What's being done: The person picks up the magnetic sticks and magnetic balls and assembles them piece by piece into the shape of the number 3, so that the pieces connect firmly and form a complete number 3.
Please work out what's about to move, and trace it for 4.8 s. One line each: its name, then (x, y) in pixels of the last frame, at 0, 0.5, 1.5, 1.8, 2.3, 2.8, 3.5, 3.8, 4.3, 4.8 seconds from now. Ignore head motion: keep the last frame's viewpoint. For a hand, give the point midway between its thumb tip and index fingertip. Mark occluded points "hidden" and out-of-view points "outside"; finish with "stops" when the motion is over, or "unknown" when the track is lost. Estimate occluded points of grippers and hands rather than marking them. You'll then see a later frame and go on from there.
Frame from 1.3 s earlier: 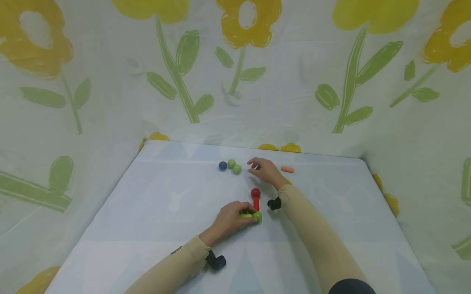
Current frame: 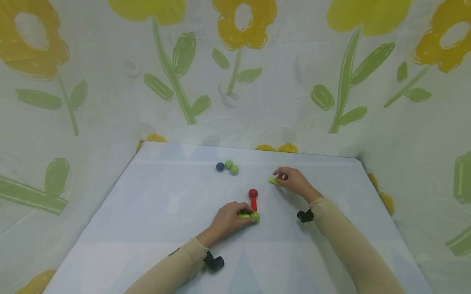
lime green magnetic stick: (274, 181) (274, 181) (270, 182) (268, 182) (262, 179) (255, 179) (253, 181) stops
right hand: (273, 180) (273, 182) (268, 185) (267, 184) (260, 180) (254, 179) stops

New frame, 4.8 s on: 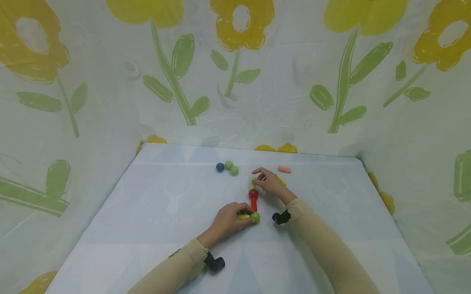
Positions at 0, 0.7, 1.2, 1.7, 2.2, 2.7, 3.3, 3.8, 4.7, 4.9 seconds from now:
green magnetic ball: (234, 171) (234, 171) (234, 171) (235, 172) (238, 172) (249, 170) (251, 174) stops
right hand: (251, 179) (243, 171) (235, 168) (233, 173) (237, 173) (247, 170) (250, 174) (250, 174) (254, 174) (259, 173)

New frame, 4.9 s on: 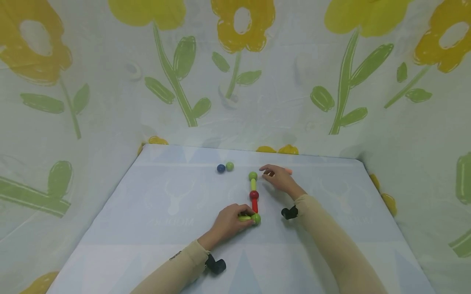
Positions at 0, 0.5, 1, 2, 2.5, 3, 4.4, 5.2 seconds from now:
lime green magnetic stick: (281, 181) (281, 181) (281, 181) (270, 182) (270, 182) (268, 180) (241, 172) (242, 175)
right hand: (260, 175) (277, 176) (280, 182) (268, 183) (269, 184) (269, 181) (241, 173) (241, 176)

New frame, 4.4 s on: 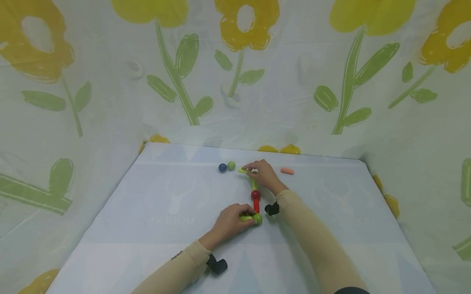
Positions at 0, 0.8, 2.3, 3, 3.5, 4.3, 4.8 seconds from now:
left hand: (255, 220) (255, 220) (256, 221) (247, 211) (223, 187) (219, 167) (222, 169)
right hand: (243, 172) (243, 176) (253, 174) stops

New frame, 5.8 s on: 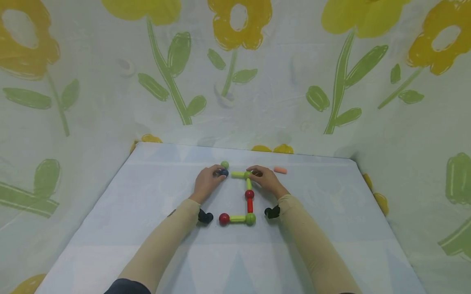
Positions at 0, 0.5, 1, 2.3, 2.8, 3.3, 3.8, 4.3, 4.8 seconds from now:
salmon pink magnetic stick: (280, 170) (280, 170) (280, 170) (280, 170) (279, 170) (276, 174) (274, 180) (272, 189) (271, 190)
right hand: (246, 175) (246, 175) (246, 175) (274, 168) (278, 171) (275, 175) (271, 180) (271, 190) (271, 194)

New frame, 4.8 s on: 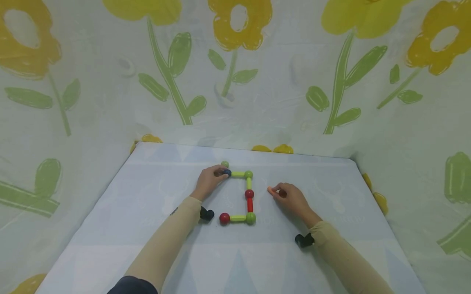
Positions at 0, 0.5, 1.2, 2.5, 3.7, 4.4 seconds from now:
salmon pink magnetic stick: (272, 190) (271, 190) (259, 185) (237, 191) stops
right hand: (272, 194) (270, 192) (258, 187) (236, 194) (246, 195) (247, 194)

